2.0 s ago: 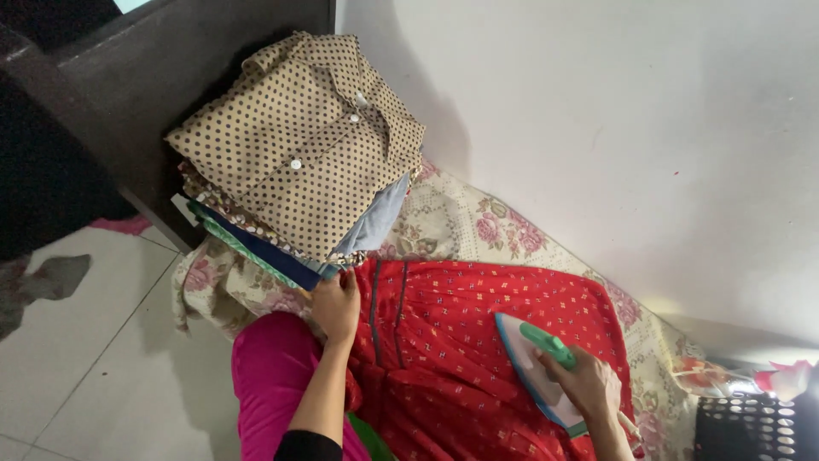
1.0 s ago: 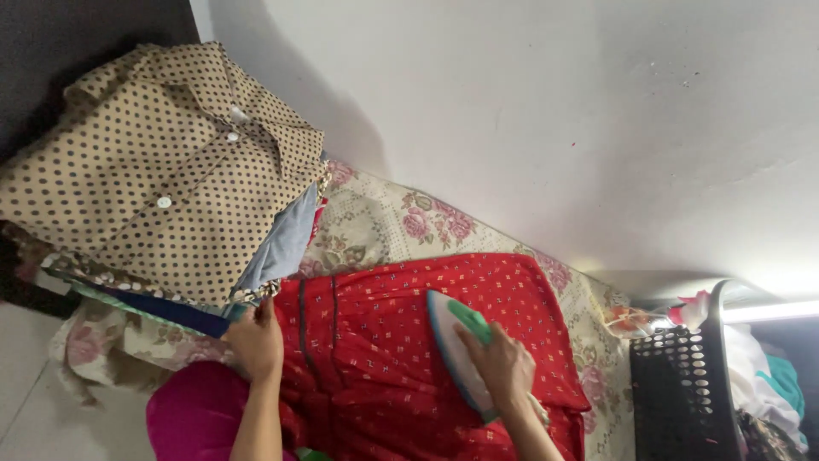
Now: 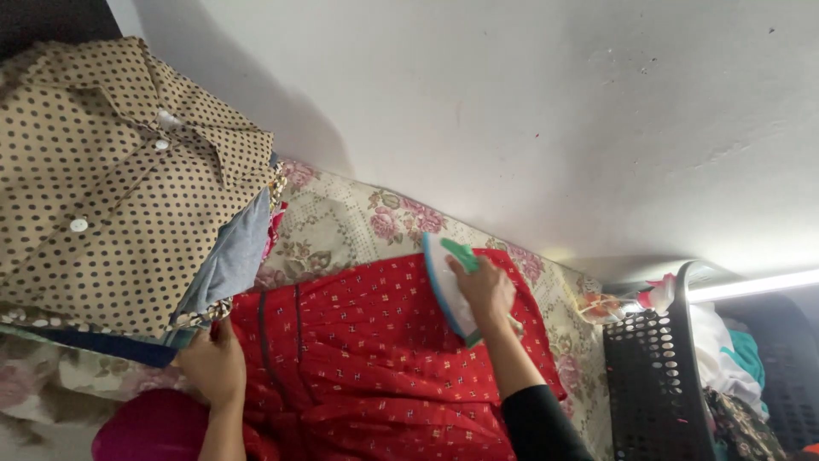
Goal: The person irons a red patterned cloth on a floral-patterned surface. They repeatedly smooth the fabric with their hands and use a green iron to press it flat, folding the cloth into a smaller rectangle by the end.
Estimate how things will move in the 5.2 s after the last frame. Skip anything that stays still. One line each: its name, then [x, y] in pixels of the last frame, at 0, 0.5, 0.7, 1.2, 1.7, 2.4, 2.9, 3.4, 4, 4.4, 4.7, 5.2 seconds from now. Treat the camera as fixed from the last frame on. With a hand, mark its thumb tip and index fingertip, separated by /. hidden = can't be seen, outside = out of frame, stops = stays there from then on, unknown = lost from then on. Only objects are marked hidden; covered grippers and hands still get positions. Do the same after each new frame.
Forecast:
green and white iron: [453, 284] [506, 359] [502, 373] [512, 382] [512, 382] [493, 367] [369, 329] [545, 375] [384, 289] [525, 320] [422, 380] [461, 375]
red patterned dress: [381, 371] [398, 381] [393, 381] [388, 376] [390, 378] [388, 380] [380, 395] [397, 383] [389, 378] [395, 382] [378, 391] [386, 384]
right hand: [451, 259]/[474, 268] [504, 342]/[520, 346] [512, 351]/[525, 328] unknown

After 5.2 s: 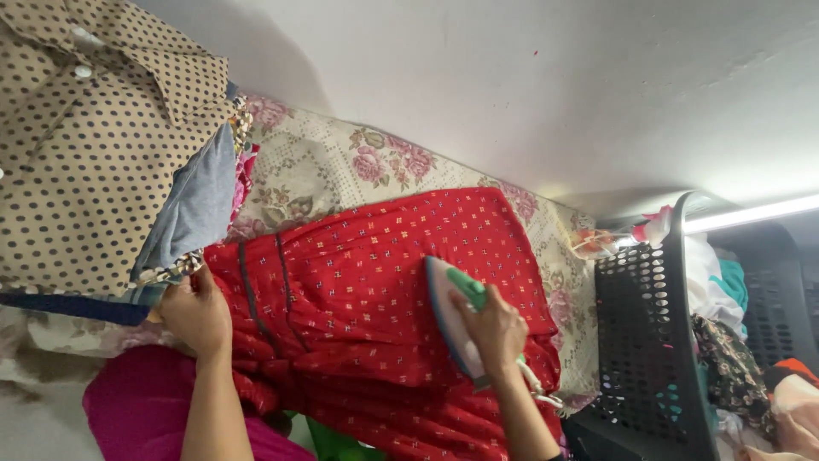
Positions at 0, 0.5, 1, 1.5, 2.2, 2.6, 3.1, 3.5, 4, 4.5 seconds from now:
green and white iron: [458, 315] [527, 310] [519, 302] [516, 292] [381, 290] [516, 278] [582, 300] stops
red patterned dress: [384, 327] [392, 326] [391, 327] [389, 328] [385, 347] [383, 317] [396, 316] [397, 322] [408, 324] [405, 329]
clear spray bottle with pink and white nozzle: [612, 239] [612, 239] [612, 239] [612, 239] [612, 239] [612, 239] [620, 235] [615, 234] [512, 407] [516, 423]
left hand: [198, 267]/[204, 282] [200, 264]/[204, 278] [202, 263]/[200, 273] [199, 259]/[205, 275] [201, 265]/[199, 287] [205, 273]/[203, 288] [208, 275]/[200, 284] [216, 266]/[190, 261] [215, 265]/[196, 260] [223, 263]/[200, 259]
right hand: [456, 293]/[482, 297] [524, 287]/[550, 285] [514, 284]/[539, 282] [510, 275]/[535, 272] [368, 289]/[400, 278] [517, 252]/[538, 263] [627, 223]/[651, 240] [625, 217]/[642, 217] [501, 367]/[483, 361] [505, 354]/[492, 364]

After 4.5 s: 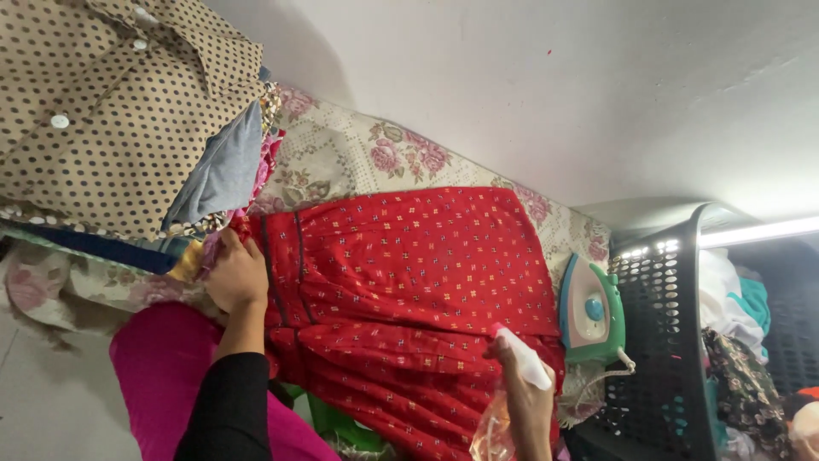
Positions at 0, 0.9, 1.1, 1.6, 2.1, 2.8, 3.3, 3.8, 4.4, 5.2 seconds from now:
green and white iron: [591, 310] [591, 310] [591, 310] [591, 310] [586, 303] [508, 283] [377, 257] [501, 297] [527, 296] [404, 227]
red patterned dress: [409, 318] [406, 313] [401, 308] [406, 310] [412, 310] [401, 311] [392, 319] [401, 311] stops
clear spray bottle with pink and white nozzle: [505, 403] [564, 454] [558, 415] [628, 232] [615, 233] stops
right hand: [501, 339]/[489, 350] [548, 421]/[547, 419] [570, 365]/[559, 365] [670, 210]/[676, 228] [595, 268]/[626, 270] [500, 269]/[523, 269] [361, 257]/[386, 244] [490, 272]/[514, 279] [517, 278]/[540, 284] [386, 219]/[413, 214]

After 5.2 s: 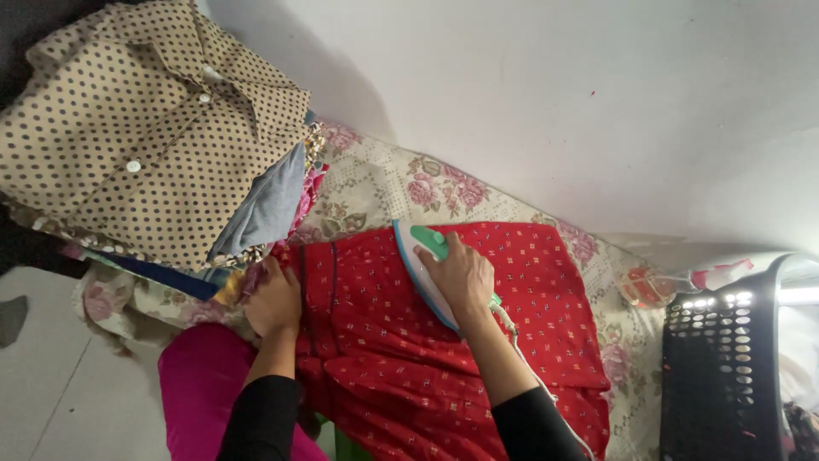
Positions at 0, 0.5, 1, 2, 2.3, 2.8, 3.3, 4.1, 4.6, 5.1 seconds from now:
green and white iron: [431, 266] [577, 310] [412, 354] [485, 365] [419, 301] [401, 298] [574, 362] [473, 261] [511, 330] [485, 347]
red patterned dress: [435, 348] [442, 348] [443, 326] [427, 356] [431, 362] [424, 362] [430, 354] [434, 345] [433, 350] [427, 344]
right hand: [417, 254]/[445, 251] [569, 281]/[601, 289] [395, 353]/[429, 346] [474, 368]/[500, 352] [404, 301]/[434, 291] [384, 292]/[414, 284] [569, 330]/[597, 344] [460, 241]/[486, 239] [500, 313]/[528, 307] [479, 332]/[509, 332]

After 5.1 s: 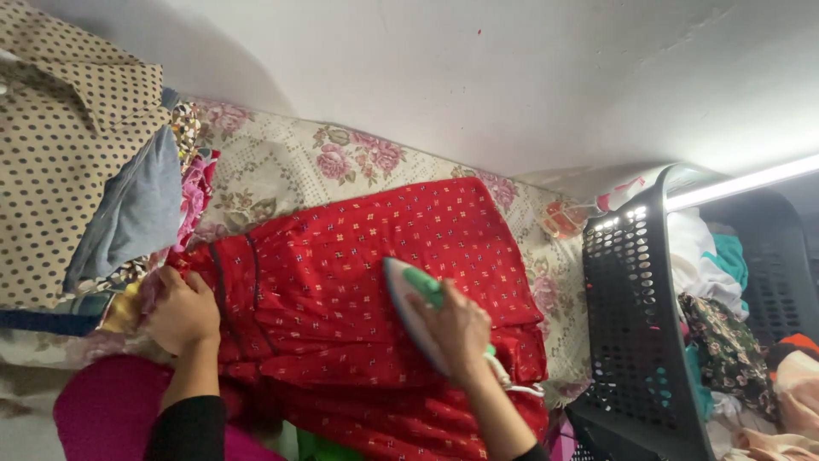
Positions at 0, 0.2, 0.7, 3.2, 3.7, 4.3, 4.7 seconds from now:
green and white iron: [422, 311] [540, 304] [582, 310] stops
red patterned dress: [369, 320] [381, 321] [369, 317] [533, 316] [382, 311] [365, 272] [360, 265]
left hand: [182, 274]/[170, 279] [183, 275]/[171, 279] [185, 277]/[185, 287] [64, 326]/[88, 325] [172, 448]/[186, 437] [175, 352]/[172, 343] [219, 359]/[216, 345]
right hand: [414, 297]/[443, 290] [535, 275]/[560, 285] [457, 222]/[446, 186] unknown

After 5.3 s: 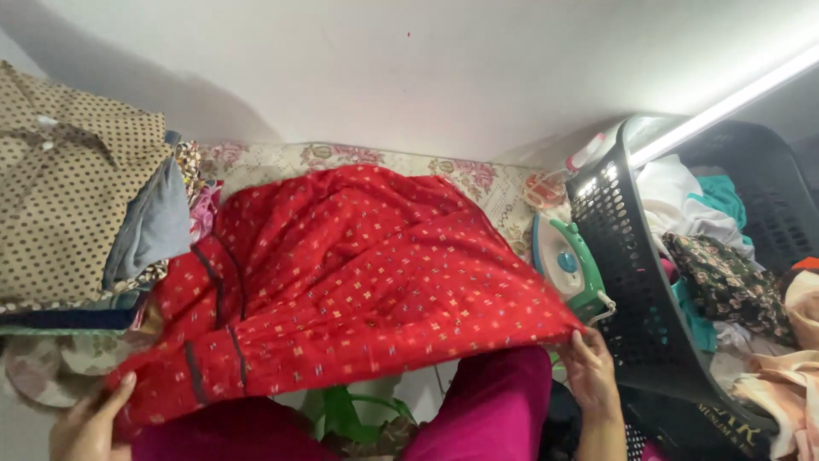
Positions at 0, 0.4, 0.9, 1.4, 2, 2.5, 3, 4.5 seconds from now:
green and white iron: [567, 264] [567, 264] [567, 264] [567, 264] [556, 263] [519, 302] [332, 312] [493, 280]
red patterned dress: [358, 288] [373, 292] [462, 113] [375, 251] [376, 267] [371, 265] [360, 257] [355, 268]
left hand: [133, 372]/[124, 368] [206, 298]/[220, 257] unknown
right hand: [584, 332]/[586, 330] [626, 289]/[619, 267] outside [550, 354]/[550, 340] [565, 264]/[593, 249] [524, 299]/[544, 286] [323, 321]/[344, 297] [483, 255]/[515, 257]

